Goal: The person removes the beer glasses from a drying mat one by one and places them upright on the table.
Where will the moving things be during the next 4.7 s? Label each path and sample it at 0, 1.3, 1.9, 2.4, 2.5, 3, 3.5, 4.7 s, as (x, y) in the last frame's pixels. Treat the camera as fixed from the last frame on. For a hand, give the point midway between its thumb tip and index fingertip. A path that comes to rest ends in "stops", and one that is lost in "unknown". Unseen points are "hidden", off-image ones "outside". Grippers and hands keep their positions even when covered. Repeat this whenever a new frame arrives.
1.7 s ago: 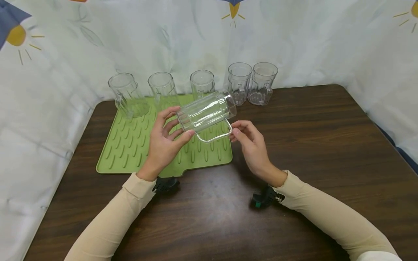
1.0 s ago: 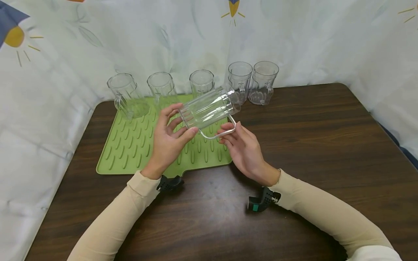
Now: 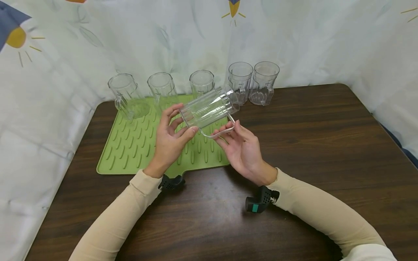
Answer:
clear glass beer mug: (209, 109) (214, 97) (228, 90) (239, 84) (242, 82) (263, 74) (285, 65) (305, 63)
left hand: (182, 116) (179, 109) (166, 112) (148, 120) (145, 122) (131, 132) (120, 140) unknown
right hand: (226, 123) (231, 116) (246, 108) (263, 101) (266, 99) (283, 91) (302, 81) (316, 76)

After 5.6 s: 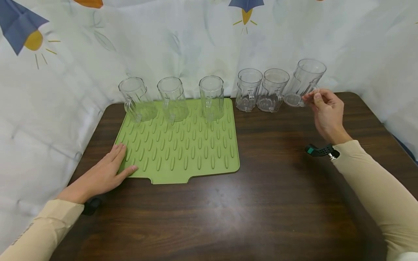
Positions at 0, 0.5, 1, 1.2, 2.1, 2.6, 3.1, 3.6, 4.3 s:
clear glass beer mug: (304, 83) (299, 87) (297, 89) stops
right hand: (309, 92) (303, 95) (301, 96) (300, 97) (298, 100) (313, 93) (325, 76) (306, 71) (264, 82)

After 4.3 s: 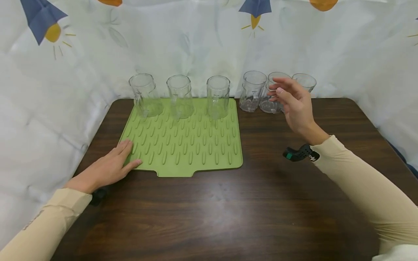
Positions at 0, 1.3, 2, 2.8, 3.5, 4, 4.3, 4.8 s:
right hand: (270, 83) (187, 102) (161, 109) (150, 109) (136, 108) (131, 106) stops

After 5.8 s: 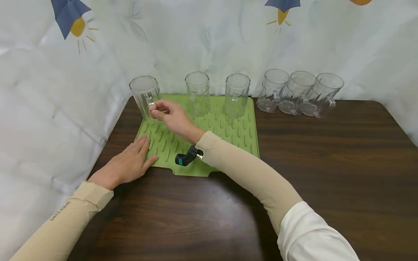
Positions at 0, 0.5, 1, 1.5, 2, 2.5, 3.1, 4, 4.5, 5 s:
clear glass beer mug: (147, 98) (147, 104) (152, 111) (160, 116) (169, 116) (175, 118) (191, 122) (224, 117) (240, 117) (249, 121)
right hand: (142, 111) (145, 118) (152, 124) (161, 130) (171, 130) (180, 133) (196, 138) (231, 134) (244, 140) (251, 143)

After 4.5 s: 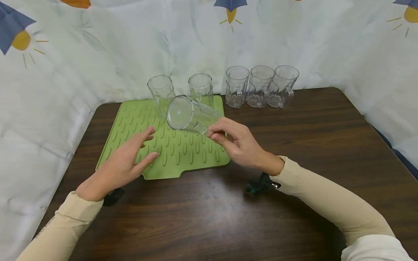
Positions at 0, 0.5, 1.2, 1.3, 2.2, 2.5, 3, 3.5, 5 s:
clear glass beer mug: (195, 116) (206, 119) (207, 130) (206, 131) (211, 132) (212, 131) (212, 131) (213, 132) (211, 119)
left hand: (147, 141) (160, 138) (171, 134) (173, 134) (189, 143) (189, 142) (190, 142) (191, 141) (185, 129)
right hand: (202, 138) (211, 140) (210, 158) (208, 160) (210, 160) (210, 159) (211, 159) (211, 160) (241, 133)

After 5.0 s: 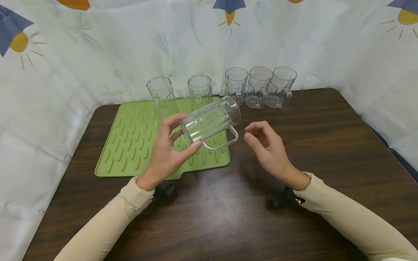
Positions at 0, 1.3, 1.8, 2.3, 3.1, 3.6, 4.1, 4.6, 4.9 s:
clear glass beer mug: (211, 120) (219, 118) (222, 116) (225, 115) (234, 110) (242, 109) (254, 104) (272, 102) (281, 105)
left hand: (185, 131) (196, 128) (199, 127) (199, 126) (190, 125) (168, 126) (150, 133) (133, 143) (127, 149)
right hand: (241, 134) (237, 129) (241, 129) (246, 125) (257, 122) (265, 120) (278, 115) (294, 114) (300, 117)

